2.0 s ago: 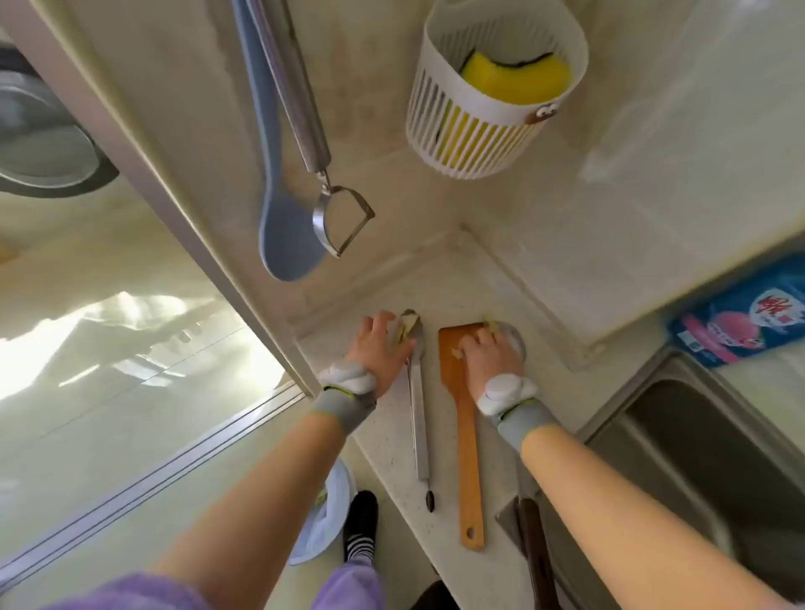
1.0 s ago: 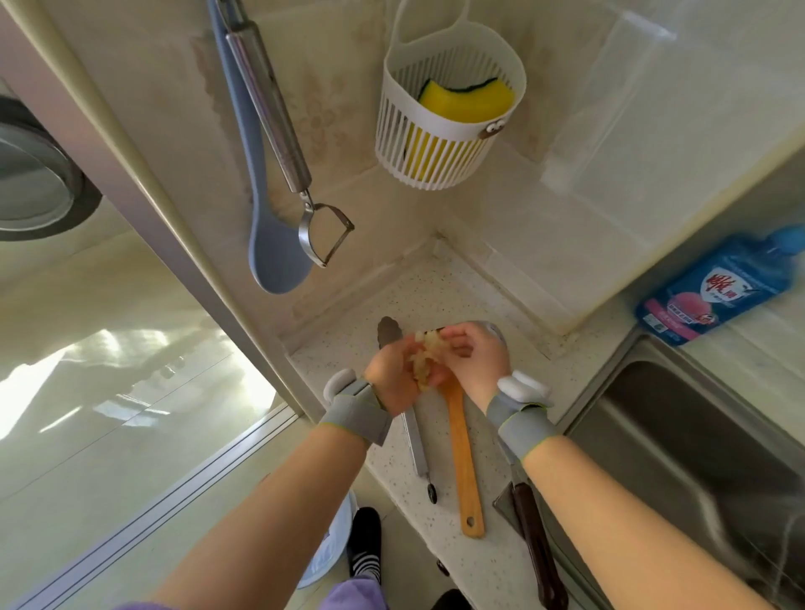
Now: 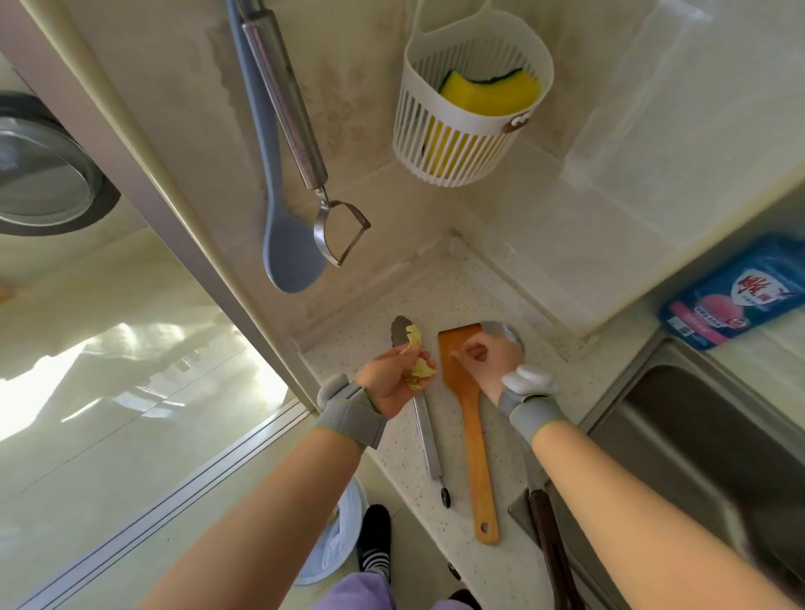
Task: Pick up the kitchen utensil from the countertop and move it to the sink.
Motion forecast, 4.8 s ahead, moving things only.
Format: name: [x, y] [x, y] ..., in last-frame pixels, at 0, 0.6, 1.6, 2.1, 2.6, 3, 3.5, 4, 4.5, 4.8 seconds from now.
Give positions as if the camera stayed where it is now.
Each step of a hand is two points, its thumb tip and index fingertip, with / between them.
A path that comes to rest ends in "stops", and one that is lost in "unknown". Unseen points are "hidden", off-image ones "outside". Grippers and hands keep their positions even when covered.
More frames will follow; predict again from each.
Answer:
wooden spatula: [473, 421] [473, 421] [473, 421] [470, 418] [548, 454] [766, 592] outside outside outside [791, 597]
metal tongs: [421, 411] [421, 411] [421, 411] [447, 411] [541, 460] outside outside outside outside outside
metal turner with dark brown handle: [533, 475] [533, 475] [533, 475] [506, 477] [595, 548] outside outside outside outside outside
pale yellow food scraps: [418, 356] [359, 365] hidden hidden hidden hidden hidden hidden hidden hidden
left hand: [420, 347]/[426, 350] [363, 358]/[373, 356] [415, 407]/[390, 396] [468, 433]/[449, 427] [564, 474]/[553, 477] outside outside outside outside outside
right hand: [458, 347]/[462, 348] [369, 374]/[370, 349] [497, 409]/[508, 380] [486, 441]/[493, 442] [559, 502]/[568, 495] outside outside outside outside outside

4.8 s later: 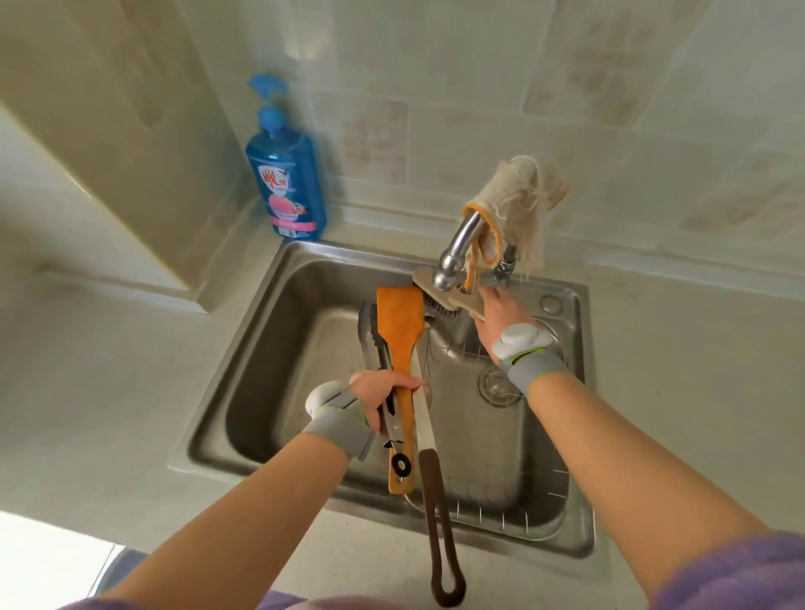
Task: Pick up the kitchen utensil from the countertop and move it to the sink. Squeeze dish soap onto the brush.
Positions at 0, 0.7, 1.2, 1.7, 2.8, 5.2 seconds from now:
wooden spatula: [402, 375] [399, 381] [396, 383] [394, 390] [381, 393] [338, 390]
metal tongs: [382, 377] [378, 383] [376, 387] [375, 395] [353, 388] [313, 366]
metal turner with dark brown handle: [425, 438] [421, 439] [418, 445] [403, 453] [367, 456] [364, 449]
beige scrub brush with dark bristles: [463, 302] [449, 306] [454, 317] [437, 358] [384, 381] [392, 392]
left hand: [426, 386]/[417, 391] [419, 392]/[408, 397] [419, 400]/[404, 406] [415, 408]/[393, 408] [383, 417]/[373, 403] [324, 401]/[315, 388]
right hand: [476, 311]/[482, 290] [479, 314]/[477, 305] [459, 326]/[474, 303] [440, 344]/[441, 327] [403, 384]/[410, 356] [423, 391]/[415, 397]

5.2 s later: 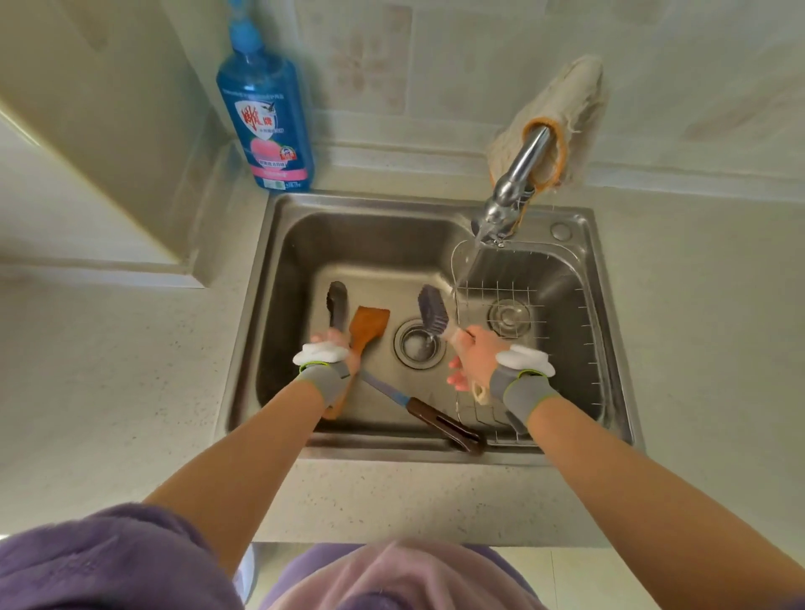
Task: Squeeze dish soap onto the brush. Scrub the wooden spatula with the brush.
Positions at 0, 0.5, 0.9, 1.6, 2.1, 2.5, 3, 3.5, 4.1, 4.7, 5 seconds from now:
wooden spatula: [356, 348] [352, 325] [352, 325] [352, 325] [352, 325] [352, 325] [352, 325] [352, 325] [352, 325] [352, 325] [353, 335]
metal tongs: [336, 327] [320, 317] stops
beige scrub brush with dark bristles: [450, 337] [479, 304] [437, 303] [446, 309] [412, 271] [346, 137] [316, 76] [316, 73] [328, 85] [392, 339] [392, 376]
left hand: [354, 361]/[339, 349] [449, 257]/[471, 270] [448, 270]/[442, 267] [423, 259]/[415, 253] [374, 230]/[366, 207] [254, 64]/[271, 50] [233, 15]/outside [230, 20]/outside [240, 16]/outside [348, 356]/[324, 347] [340, 367]/[322, 363]
right hand: [462, 334]/[452, 341] [492, 299]/[477, 320] [490, 245]/[497, 240] [469, 282]/[478, 272] [388, 251]/[398, 258] [335, 95]/[329, 115] [301, 31]/[289, 54] [300, 25]/[294, 58] [318, 43]/[310, 69] [384, 314]/[378, 331] [384, 344]/[384, 358]

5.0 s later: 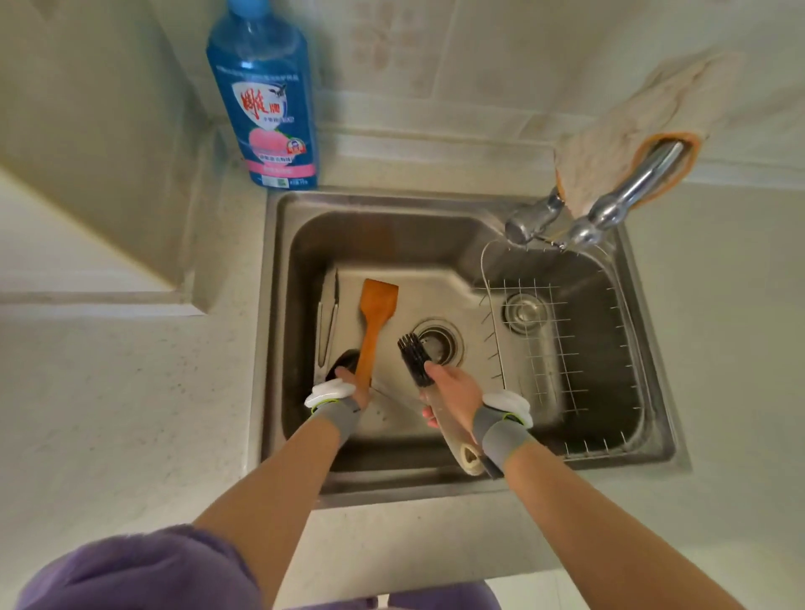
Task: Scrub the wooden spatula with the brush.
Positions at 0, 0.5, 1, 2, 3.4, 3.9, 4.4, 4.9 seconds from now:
wooden spatula: [370, 345] [371, 398] [368, 420] [381, 427] [358, 468] [342, 452] [365, 436] [387, 429]
beige scrub brush with dark bristles: [435, 400] [411, 380] [401, 401] [419, 423] [421, 389] [400, 396] [396, 396] [428, 379]
left hand: [365, 386]/[341, 381] [363, 416]/[365, 425] [357, 432]/[357, 447] [384, 412]/[395, 416] [370, 445]/[384, 449] [355, 423]/[373, 439] [371, 403]/[388, 414] [397, 399]/[413, 414]
right hand: [424, 365]/[422, 378] [408, 394]/[403, 365] [403, 408]/[399, 384] [383, 424]/[402, 432] [411, 394]/[414, 371] [401, 399]/[401, 373] [393, 408]/[390, 372] [426, 391]/[419, 357]

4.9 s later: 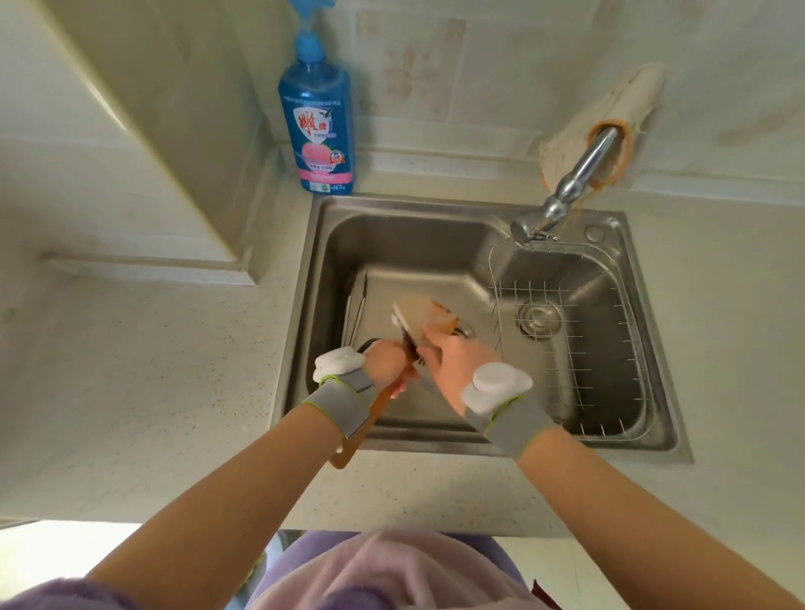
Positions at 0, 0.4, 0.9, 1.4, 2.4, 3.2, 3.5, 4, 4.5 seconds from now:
wooden spatula: [390, 381] [408, 386] [418, 390] [417, 393] [431, 396] [390, 375] [388, 372] [386, 372] [396, 361]
beige scrub brush with dark bristles: [425, 337] [452, 343] [461, 358] [464, 354] [473, 350] [436, 346] [432, 340] [436, 329] [469, 322]
left hand: [401, 359]/[412, 370] [421, 367]/[429, 380] [422, 369]/[434, 386] [420, 363]/[436, 374] [434, 379]/[445, 399] [406, 345]/[416, 355] [403, 340]/[404, 351] [397, 345]/[402, 361] [394, 351]/[398, 366]
right hand: [421, 343]/[420, 321] [457, 349]/[452, 328] [467, 373]/[454, 345] [466, 363]/[455, 332] [477, 352]/[471, 328] [434, 357]/[433, 320] [428, 348]/[430, 317] [430, 339]/[434, 314] [457, 327]/[463, 310]

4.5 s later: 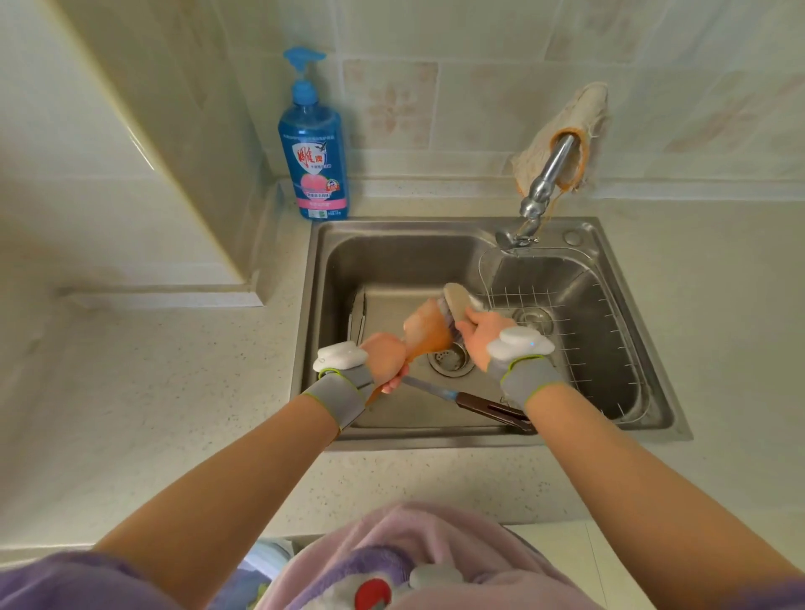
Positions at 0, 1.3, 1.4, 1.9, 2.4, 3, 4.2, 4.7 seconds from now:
wooden spatula: [402, 358] [400, 367] [401, 372] [400, 375] [395, 372] [393, 369] [393, 357] [397, 357]
beige scrub brush with dark bristles: [467, 317] [427, 328] [459, 308] [440, 333] [426, 341] [423, 340] [422, 337] [442, 329]
left hand: [400, 351]/[404, 361] [400, 367]/[418, 362] [406, 364]/[418, 354] [406, 365]/[417, 366] [399, 364]/[412, 360] [397, 357]/[410, 357] [394, 355]/[405, 344] [398, 363]/[419, 343]
right hand: [456, 321]/[460, 308] [429, 333]/[429, 311] [448, 314]/[453, 296] [438, 337]/[440, 315] [427, 349]/[426, 325] [422, 351]/[422, 323] [423, 350]/[424, 325] [432, 327]/[438, 313]

